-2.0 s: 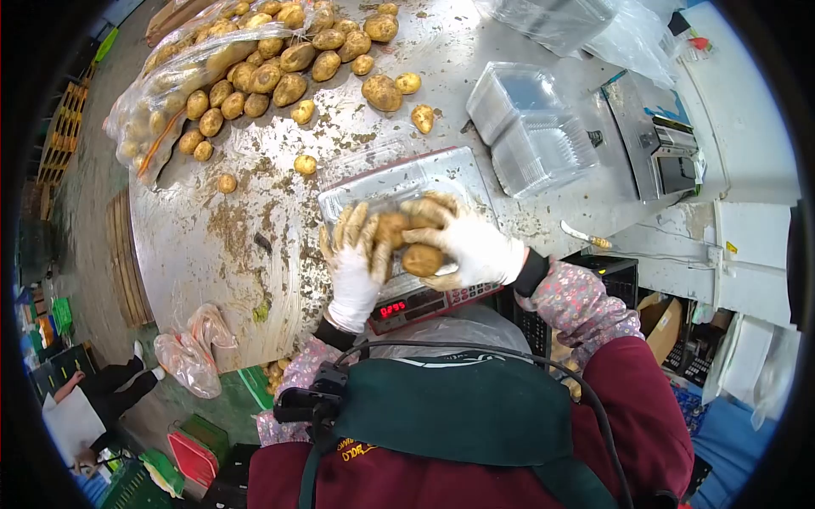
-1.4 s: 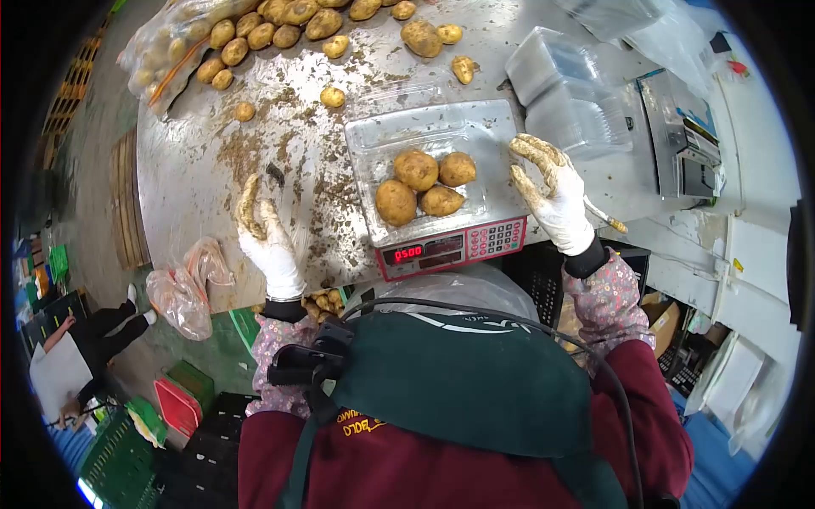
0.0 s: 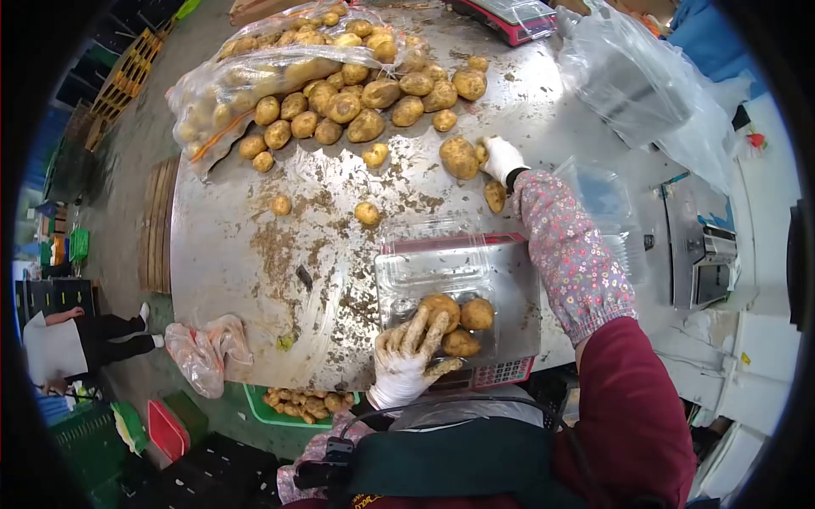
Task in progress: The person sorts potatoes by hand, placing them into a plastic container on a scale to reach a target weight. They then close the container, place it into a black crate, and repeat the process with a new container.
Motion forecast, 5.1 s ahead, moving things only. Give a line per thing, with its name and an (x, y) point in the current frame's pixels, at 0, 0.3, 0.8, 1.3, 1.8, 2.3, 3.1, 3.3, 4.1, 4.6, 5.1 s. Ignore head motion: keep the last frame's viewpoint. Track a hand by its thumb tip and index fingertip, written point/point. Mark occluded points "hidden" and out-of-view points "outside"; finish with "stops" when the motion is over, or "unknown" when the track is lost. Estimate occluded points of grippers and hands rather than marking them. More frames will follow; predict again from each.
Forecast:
clear plastic clamshell container: (439, 312) (439, 312) (439, 312) (438, 304) (427, 290) (431, 297) (428, 301) (428, 305) (427, 304) (422, 296) (492, 329)
round brown potato: (405, 341) (405, 341) (405, 341) (405, 341) (405, 341) (405, 341) (417, 338) (422, 342) (419, 340) (413, 329) (499, 385)
round brown potato: (438, 313) (438, 313) (438, 313) (438, 313) (438, 313) (442, 315) (447, 317) (448, 318) (448, 317) (449, 315) (541, 364)
small brown potato: (476, 314) (476, 314) (476, 314) (476, 314) (476, 314) (476, 314) (486, 325) (489, 328) (489, 323) (488, 330) (570, 329)
oval brown potato: (460, 344) (460, 344) (460, 344) (460, 344) (460, 344) (460, 344) (467, 348) (470, 352) (473, 347) (463, 350) (530, 401)
small yellow potato: (481, 151) (500, 138) (313, 292) (407, 345) (424, 367) (424, 367) (431, 328) (438, 334) (438, 331) (460, 323) (589, 369)
left hand: (455, 363)/(443, 317) (456, 371)/(441, 321) (336, 293)/(322, 259) (404, 320)/(408, 298) (400, 296)/(394, 286) (383, 288)/(400, 283) (380, 348)/(382, 337) (392, 361)/(383, 348) (391, 367)/(397, 356) (385, 350)/(391, 334) (523, 312)/(533, 291)
right hand: (482, 161)/(477, 141) (516, 121)/(486, 132) (337, 234)/(347, 210) (463, 292)/(475, 258) (458, 309)/(499, 267) (399, 341)/(400, 306) (499, 368)/(500, 351) (497, 375)/(498, 357) (498, 357)/(494, 360) (542, 351)/(522, 341) (575, 394)/(566, 372)

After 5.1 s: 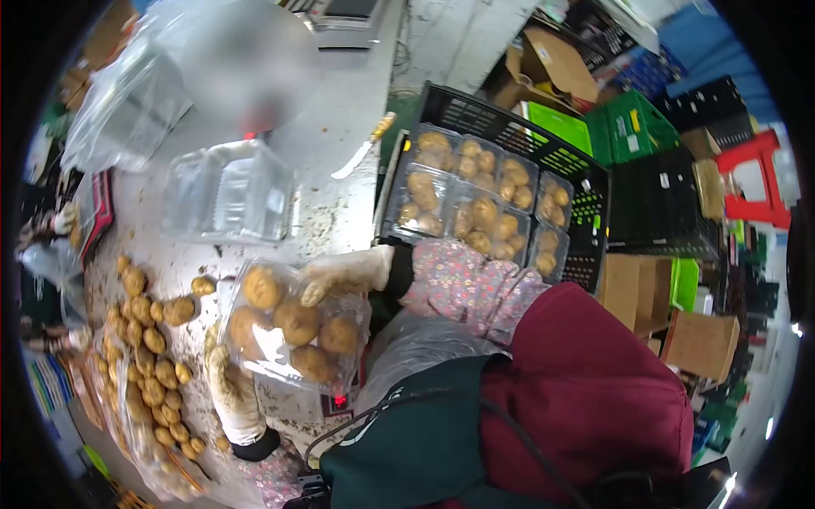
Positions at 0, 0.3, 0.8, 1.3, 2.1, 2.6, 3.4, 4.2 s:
clear plastic clamshell container: (295, 327) (479, 209) (518, 227) hidden hidden hidden hidden hidden
clear plastic clamshell container: hidden hidden (199, 191) (267, 356) (275, 351) stops
round brown potato: (313, 364) (491, 243) hidden hidden hidden hidden hidden hidden
round brown potato: (297, 321) (487, 210) hidden hidden hidden hidden hidden hidden
small brown potato: (262, 288) (498, 177) hidden hidden hidden hidden hidden hidden
small yellow potato: (247, 331) (463, 237) hidden hidden hidden hidden hidden hidden
large muddy potato: (178, 310) (178, 310) (178, 310) (178, 310) (161, 349) (170, 412) (219, 484) (254, 424)
left hand: (221, 364)/(216, 339) (239, 206)/(215, 187) (231, 199)/(228, 200) (307, 381)/(290, 377) (252, 442)/(236, 439) (189, 432)/(166, 445) outside (247, 461)/(246, 444)
right hand: (316, 305)/(296, 306) (507, 212)/(499, 209) (528, 233)/(519, 243) (264, 160)/(251, 146) (147, 357)/(149, 362) (149, 404)/(156, 426) (242, 508)/(186, 485) (269, 453)/(224, 431)

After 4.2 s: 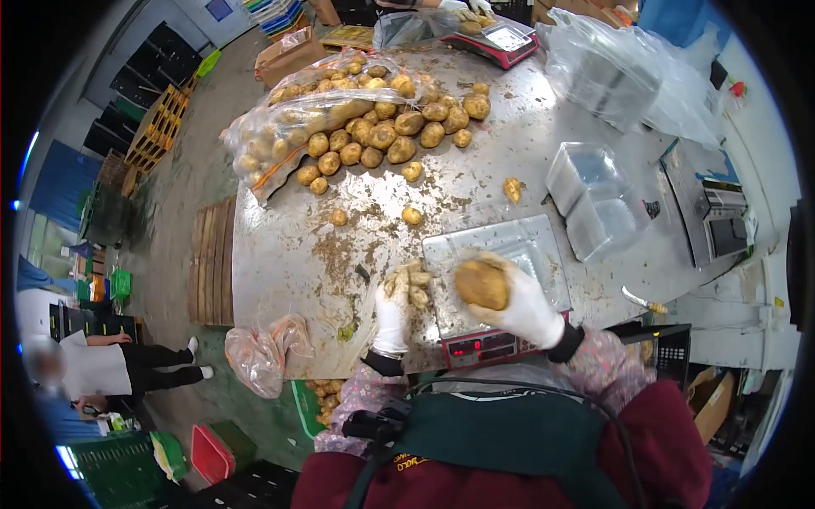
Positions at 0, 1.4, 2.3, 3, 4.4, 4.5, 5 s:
clear plastic clamshell container: (509, 274) (509, 274) (509, 274) (509, 274) (502, 288) (502, 287) (519, 288)
large muddy potato: (481, 284) (491, 292) (491, 292) (491, 292) (527, 283) (526, 282) (535, 304)
long oval potato: (329, 163) (328, 161) (360, 228) (518, 270) (487, 290) (487, 288) (515, 269)
left hand: (402, 268)/(416, 264) (357, 161)/(334, 148) (328, 219)/(345, 212) (366, 301)/(343, 279) (472, 319)/(468, 313) (474, 323)/(473, 316) (481, 264)/(482, 240)
right hand: (474, 308)/(485, 255) (532, 276)/(528, 264) (410, 248)/(399, 215) (513, 273)/(532, 250) (554, 310)/(551, 302) (553, 310)/(551, 304) (603, 321)/(590, 310)

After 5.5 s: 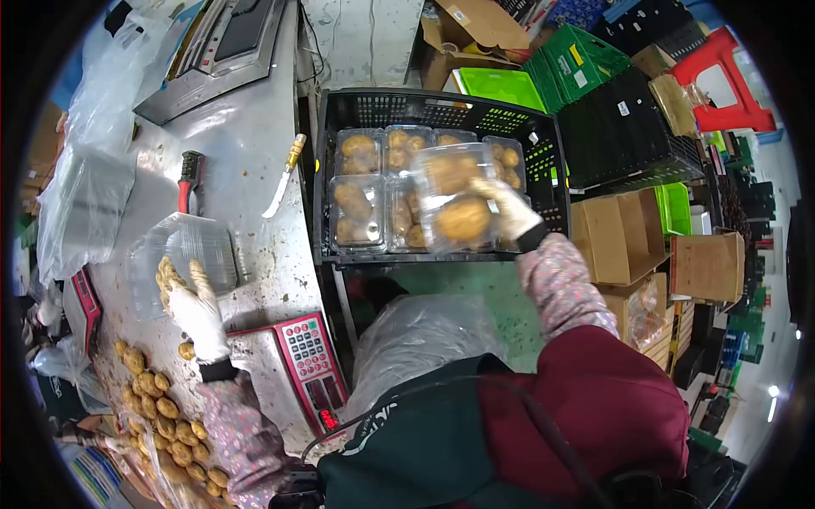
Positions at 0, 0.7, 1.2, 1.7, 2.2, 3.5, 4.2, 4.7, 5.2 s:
clear plastic clamshell container: (456, 197) (511, 206) hidden hidden hidden hidden hidden hidden hidden
clear plastic clamshell container: hidden (148, 287) (254, 402) (262, 402) stops
large lumpy potato: hidden hidden (172, 486) (184, 480) outside outside outside hidden hidden
oval muddy potato: hidden hidden (173, 473) (190, 470) outside outside outside (226, 486) (202, 487)
left hand: (191, 261)/(165, 254) (173, 338)/(163, 332) (288, 431)/(269, 435) (314, 487)/(300, 490) outside/(259, 498) outside outside/(332, 505) outside (216, 488)/(205, 493)
right hand: (476, 183)/(461, 180) (516, 165)/(525, 162) (146, 328)/(136, 325) (189, 465)/(171, 456) (231, 493)/(210, 488) outside (259, 507)/(258, 492) (233, 477)/(219, 477) (186, 475)/(195, 477)

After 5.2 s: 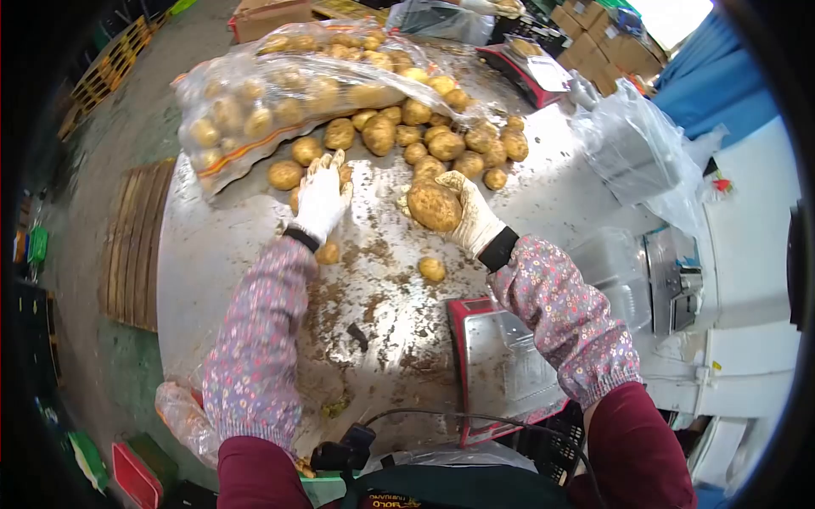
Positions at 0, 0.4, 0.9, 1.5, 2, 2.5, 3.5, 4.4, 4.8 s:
oval muddy potato: (434, 206) (473, 224) (438, 294) (371, 331) (347, 346) (335, 387) (554, 400) (539, 386) (539, 386)
oval brown potato: (339, 176) (367, 211) (425, 307) (384, 326) (376, 334) (363, 369) (552, 362) (532, 354) (532, 355)
large angular potato: (429, 169) (429, 169) (429, 169) (429, 169) (429, 169) (428, 172) (581, 362) (559, 350) (555, 351)
left hand: (347, 183)/(341, 153) (380, 207)/(381, 204) (416, 268)/(434, 261) (346, 315)/(374, 297) (317, 345)/(350, 310) (309, 391)/(332, 355) (560, 415)/(576, 375) (521, 370)/(538, 353) (513, 325)/(514, 312)
right hand: (441, 174)/(417, 179) (478, 196)/(453, 196) (418, 253)/(409, 249) (397, 352)/(393, 301) (420, 261)/(429, 255) (413, 174)/(437, 170) (584, 378)/(598, 346) (568, 360)/(577, 334) (602, 352)/(593, 340)

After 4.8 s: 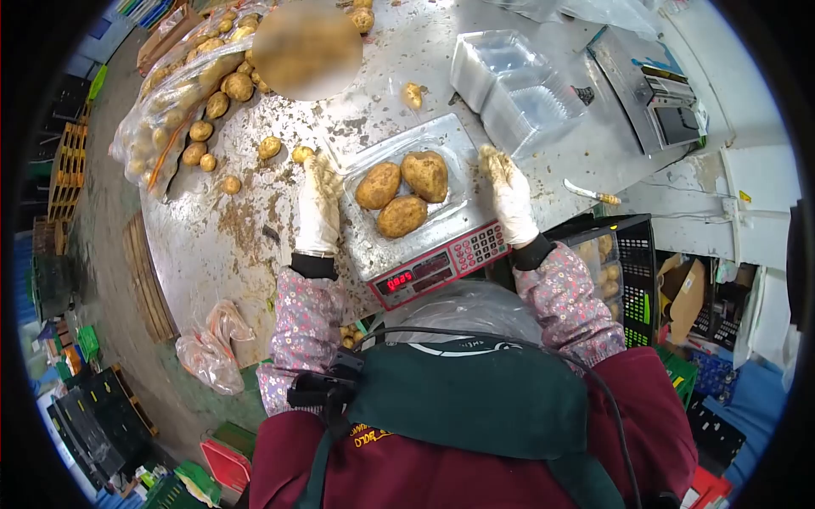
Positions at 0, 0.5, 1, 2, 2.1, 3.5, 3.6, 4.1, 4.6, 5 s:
clear plastic clamshell container: (402, 193) (402, 190) (411, 188) (599, 256) (598, 252) hidden hidden hidden hidden hidden
clear plastic clamshell container: hidden hidden hidden (531, 91) (530, 88) (424, 197) stops
oval muddy potato: (402, 216) (403, 215) (394, 197) hidden hidden hidden hidden hidden hidden hidden
oval brown potato: (377, 186) (377, 184) (398, 158) hidden hidden hidden hidden hidden hidden hidden
large angular potato: (425, 176) (423, 174) (442, 196) (608, 242) (608, 240) hidden hidden hidden hidden hidden
large brown potato: hidden hidden hidden hidden hidden (282, 80) (282, 95) (227, 211) (253, 230) (355, 193)
large golden muddy potato: hidden hidden hidden hidden hidden hidden hidden (207, 168) (320, 116) (432, 137)
left hand: (311, 164)/(333, 153) (376, 243)/(373, 241) (348, 193)/(363, 177) (552, 117)/(540, 112) (548, 115)/(541, 109) (276, 267)/(270, 253) (273, 249)/(270, 236) (203, 209)/(235, 183) (226, 251)/(249, 202) (375, 196)/(349, 166)
right hand: (493, 160)/(483, 151) (468, 199)/(463, 191) (495, 217)/(479, 221) (610, 259)/(615, 256) (611, 259)/(609, 258) (268, 90)/(296, 59) (270, 107)/(290, 72) (230, 209)/(205, 184) (324, 88)/(302, 107) (424, 127)/(421, 116)

